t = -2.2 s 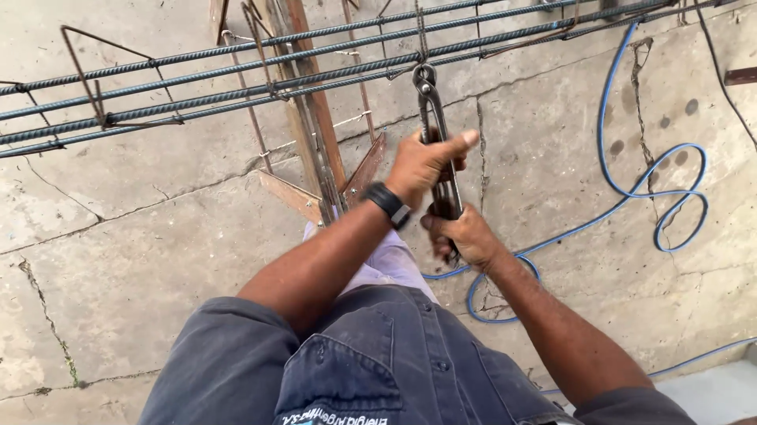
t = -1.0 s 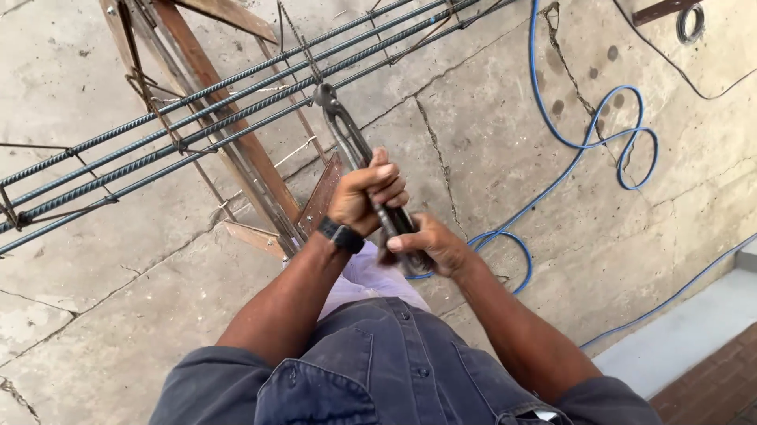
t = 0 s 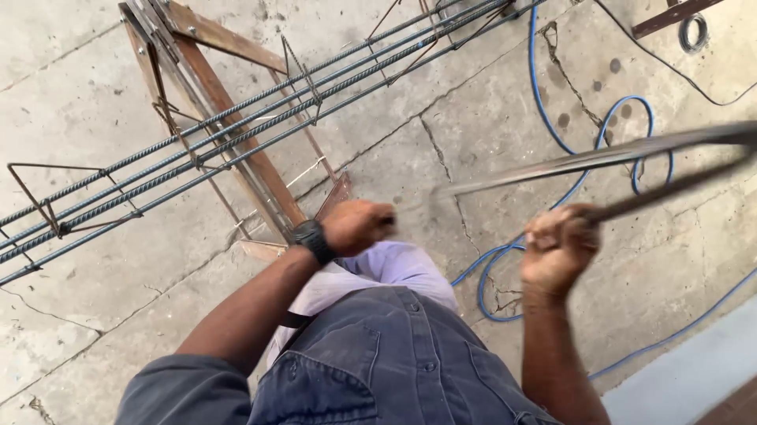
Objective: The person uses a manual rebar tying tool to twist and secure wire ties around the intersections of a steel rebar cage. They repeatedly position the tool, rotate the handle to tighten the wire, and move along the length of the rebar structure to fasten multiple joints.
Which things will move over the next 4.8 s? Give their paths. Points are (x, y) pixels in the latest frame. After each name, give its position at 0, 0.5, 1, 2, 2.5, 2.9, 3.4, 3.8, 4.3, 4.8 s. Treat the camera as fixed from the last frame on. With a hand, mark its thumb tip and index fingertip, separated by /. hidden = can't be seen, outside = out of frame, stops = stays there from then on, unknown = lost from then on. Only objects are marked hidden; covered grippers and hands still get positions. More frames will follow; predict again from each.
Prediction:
long steel tying pincers: (627, 175) (527, 100) (467, 86) (453, 98) (486, 29) (472, 31) (470, 64) (459, 69) (479, 57) (479, 53)
folded bundle of dark tie wire: (388, 220) (393, 150) (394, 132) (395, 103) hidden hidden hidden hidden hidden (375, 121)
left hand: (396, 231)/(390, 227) (409, 154)/(397, 175) (448, 149)/(453, 170) (401, 91)/(396, 98) (430, 62)/(404, 43) (422, 57)/(421, 41) (414, 63)/(411, 54) (403, 76)/(406, 68) (427, 61)/(415, 67) (425, 51)/(417, 63)
right hand: (580, 216)/(569, 220) (504, 78)/(517, 95) (443, 91)/(446, 94) (417, 91)/(424, 87) (455, 5)/(445, 17) (439, 15)/(425, 17) (440, 59)/(437, 52) (437, 67)/(437, 64) (450, 64)/(451, 47) (433, 45)/(433, 45)

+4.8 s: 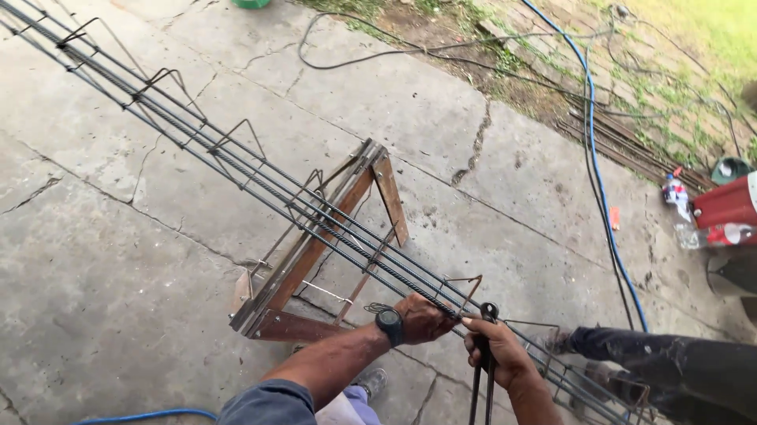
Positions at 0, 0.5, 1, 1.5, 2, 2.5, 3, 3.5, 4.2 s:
long steel tying pincers: (485, 364) (466, 359) (451, 360) (461, 362) (465, 353) (460, 348) (491, 377) outside (441, 406)
folded bundle of dark tie wire: (384, 311) (384, 310) (383, 309) (381, 315) (390, 331) (400, 348) (410, 366) (404, 358) (412, 364)
left hand: (456, 318)/(446, 318) (457, 314)/(446, 314) (450, 310)/(451, 311) (440, 320)/(445, 318) (437, 329)/(436, 325) (458, 332)/(449, 329) (465, 331)/(461, 338) (447, 336)/(449, 312) (453, 341)/(453, 318)
right hand: (463, 321)/(465, 322) (479, 313)/(470, 301) (475, 309)/(474, 315) (457, 316)/(459, 312) (455, 314)/(461, 316) (453, 311)/(459, 311) (491, 326)/(491, 318) outside outside/(431, 405)

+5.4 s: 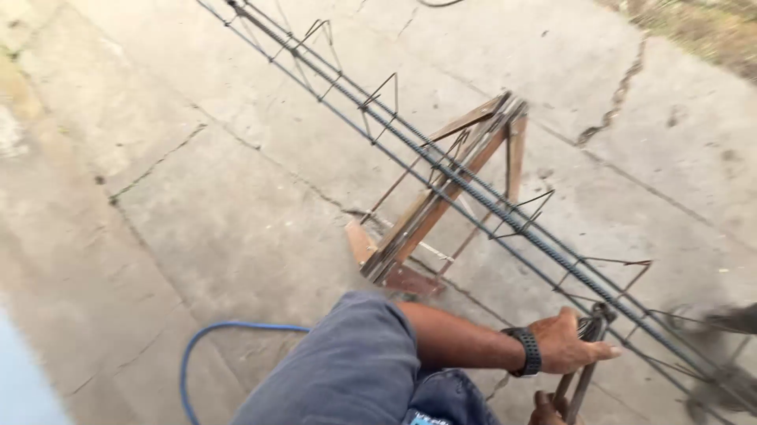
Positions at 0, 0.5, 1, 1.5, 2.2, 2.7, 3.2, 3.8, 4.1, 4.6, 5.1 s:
long steel tying pincers: (581, 366) (571, 331) (566, 350) (547, 367) (546, 343) (527, 367) (556, 353) (554, 352) (527, 377) outside outside
folded bundle of dark tie wire: hidden hidden hidden hidden hidden hidden (594, 355) (539, 345) (524, 335) hidden hidden
left hand: (619, 349)/(571, 334) (614, 345)/(568, 325) (608, 333)/(578, 349) (587, 363)/(573, 353) (593, 358)/(564, 343) (565, 343)/(551, 336) (594, 355)/(577, 347) (579, 334)/(574, 327) (531, 345)/(519, 349) (552, 351)/(541, 361) outside

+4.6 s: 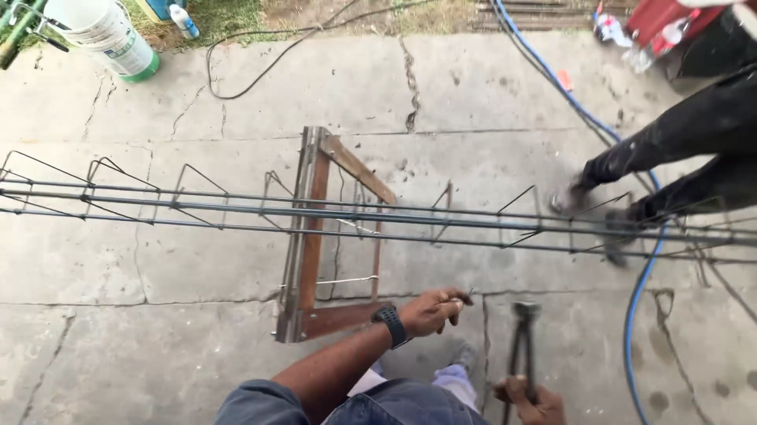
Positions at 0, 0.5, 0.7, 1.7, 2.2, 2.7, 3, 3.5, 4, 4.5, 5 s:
long steel tying pincers: (522, 360) (586, 361) (573, 355) (556, 376) (570, 383) (538, 387) (565, 366) (576, 389) outside outside (667, 349)
folded bundle of dark tie wire: hidden hidden hidden (517, 384) (505, 377) (456, 363) (481, 403) (453, 380) (391, 387) (423, 399) (521, 322)
left hand: (459, 303)/(459, 317) (534, 357)/(518, 366) (553, 360)/(545, 376) (533, 387)/(529, 393) (508, 388)/(495, 401) (460, 376)/(460, 374) (482, 387)/(491, 414) (463, 365)/(458, 389) (458, 424)/(430, 406) (471, 424)/(448, 419) (544, 364)/(544, 362)
right hand: (507, 381)/(498, 382) (564, 345)/(552, 348) (555, 342)/(539, 339) (530, 377)/(553, 394) (537, 376)/(549, 393) (519, 393)/(517, 403) (538, 363)/(533, 369) (552, 390)/(539, 388) outside outside (651, 358)/(654, 364)

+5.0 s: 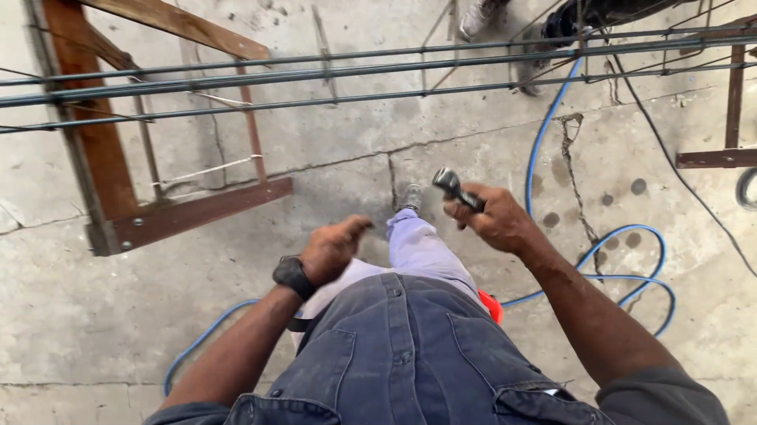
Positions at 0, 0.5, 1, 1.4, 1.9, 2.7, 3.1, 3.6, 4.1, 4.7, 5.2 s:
long steel tying pincers: (467, 197) (550, 107) (511, 55) (501, 49) (471, 89) (502, 76) (499, 76) (492, 109) (477, 88) (480, 93) (470, 98)
folded bundle of dark tie wire: (329, 193) (429, 102) hidden hidden hidden hidden hidden hidden hidden (398, 155) hidden
left hand: (362, 230)/(366, 227) (427, 101)/(434, 81) (456, 78)/(457, 81) (453, 79)/(453, 79) (457, 82)/(440, 97) (462, 69)/(446, 93) (461, 72)/(445, 94) (448, 81)/(450, 82) (444, 79)/(443, 90) (448, 101)/(452, 87) (447, 100)/(437, 90)
right hand: (449, 209)/(454, 214) (523, 101)/(518, 105) (493, 36)/(476, 35) (473, 46)/(467, 53) (460, 95)/(473, 89) (472, 67)/(467, 64) (479, 53)/(484, 58) (483, 50)/(465, 34) (467, 41)/(464, 53) (451, 64)/(464, 79) (439, 68)/(446, 76)

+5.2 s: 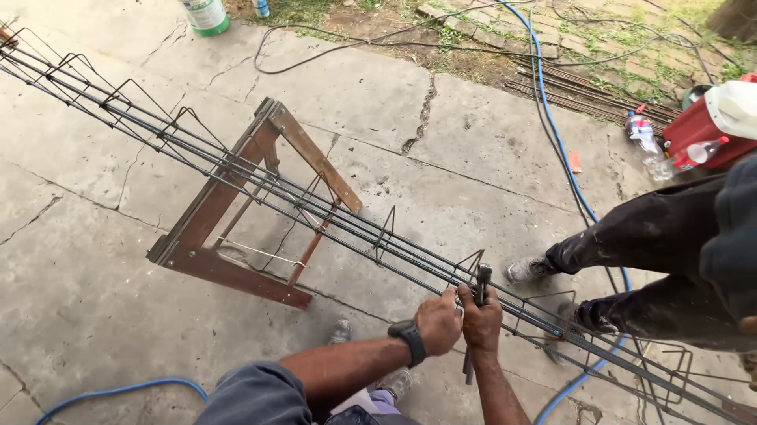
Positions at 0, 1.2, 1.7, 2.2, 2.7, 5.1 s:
long steel tying pincers: (477, 319) (483, 319) (474, 410) (460, 362) (458, 358) (445, 346)
folded bundle of dark tie wire: hidden (424, 359) (418, 345) (415, 349) hidden hidden
left hand: (457, 309)/(454, 299) (455, 305)/(457, 313) (461, 304)/(471, 301) (461, 308)/(469, 308) (464, 310)/(459, 325) (471, 353)/(453, 350)
right hand: (463, 285)/(467, 293) (473, 289)/(474, 301) (461, 424)/(460, 416) (456, 376)/(453, 358) (440, 376)/(438, 391) (461, 424)/(454, 418)

